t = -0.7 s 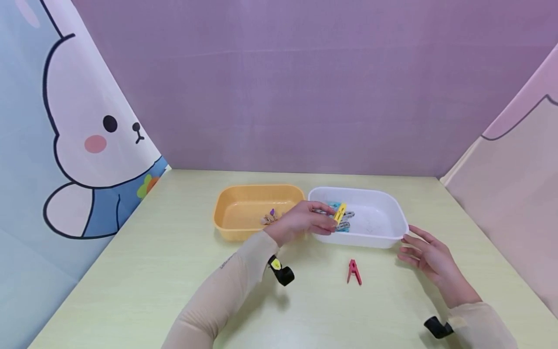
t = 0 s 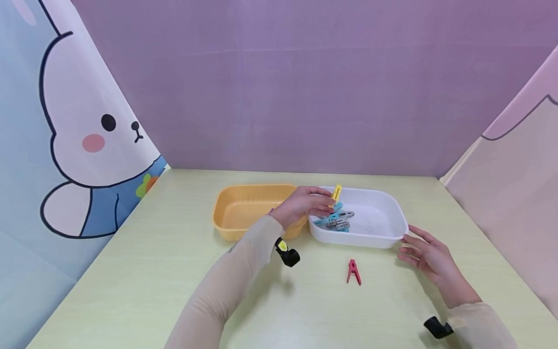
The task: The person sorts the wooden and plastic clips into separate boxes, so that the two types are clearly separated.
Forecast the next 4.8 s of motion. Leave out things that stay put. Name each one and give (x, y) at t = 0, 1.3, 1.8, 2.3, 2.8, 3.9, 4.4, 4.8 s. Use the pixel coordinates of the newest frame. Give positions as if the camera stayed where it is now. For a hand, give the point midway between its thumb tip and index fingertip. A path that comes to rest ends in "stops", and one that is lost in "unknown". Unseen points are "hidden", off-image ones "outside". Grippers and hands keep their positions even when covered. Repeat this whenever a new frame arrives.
yellow plastic clip: (337, 195) (333, 203) (335, 205) (333, 212) stops
left hand: (333, 200) (332, 200) (331, 203) (330, 206) (334, 208) (352, 245) (350, 269) (352, 275)

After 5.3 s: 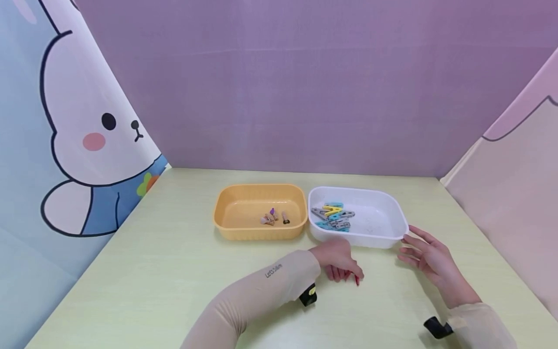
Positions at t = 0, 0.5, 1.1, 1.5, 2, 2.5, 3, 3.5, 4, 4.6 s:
red plastic clip: (356, 276) (351, 271) (350, 267) (351, 256) (350, 237) (339, 216) (337, 203) (336, 199) (334, 199) hidden
left hand: (354, 278) (351, 275) (349, 270) (350, 259) (349, 240) (341, 218) (339, 206) (337, 200) (335, 197) unknown

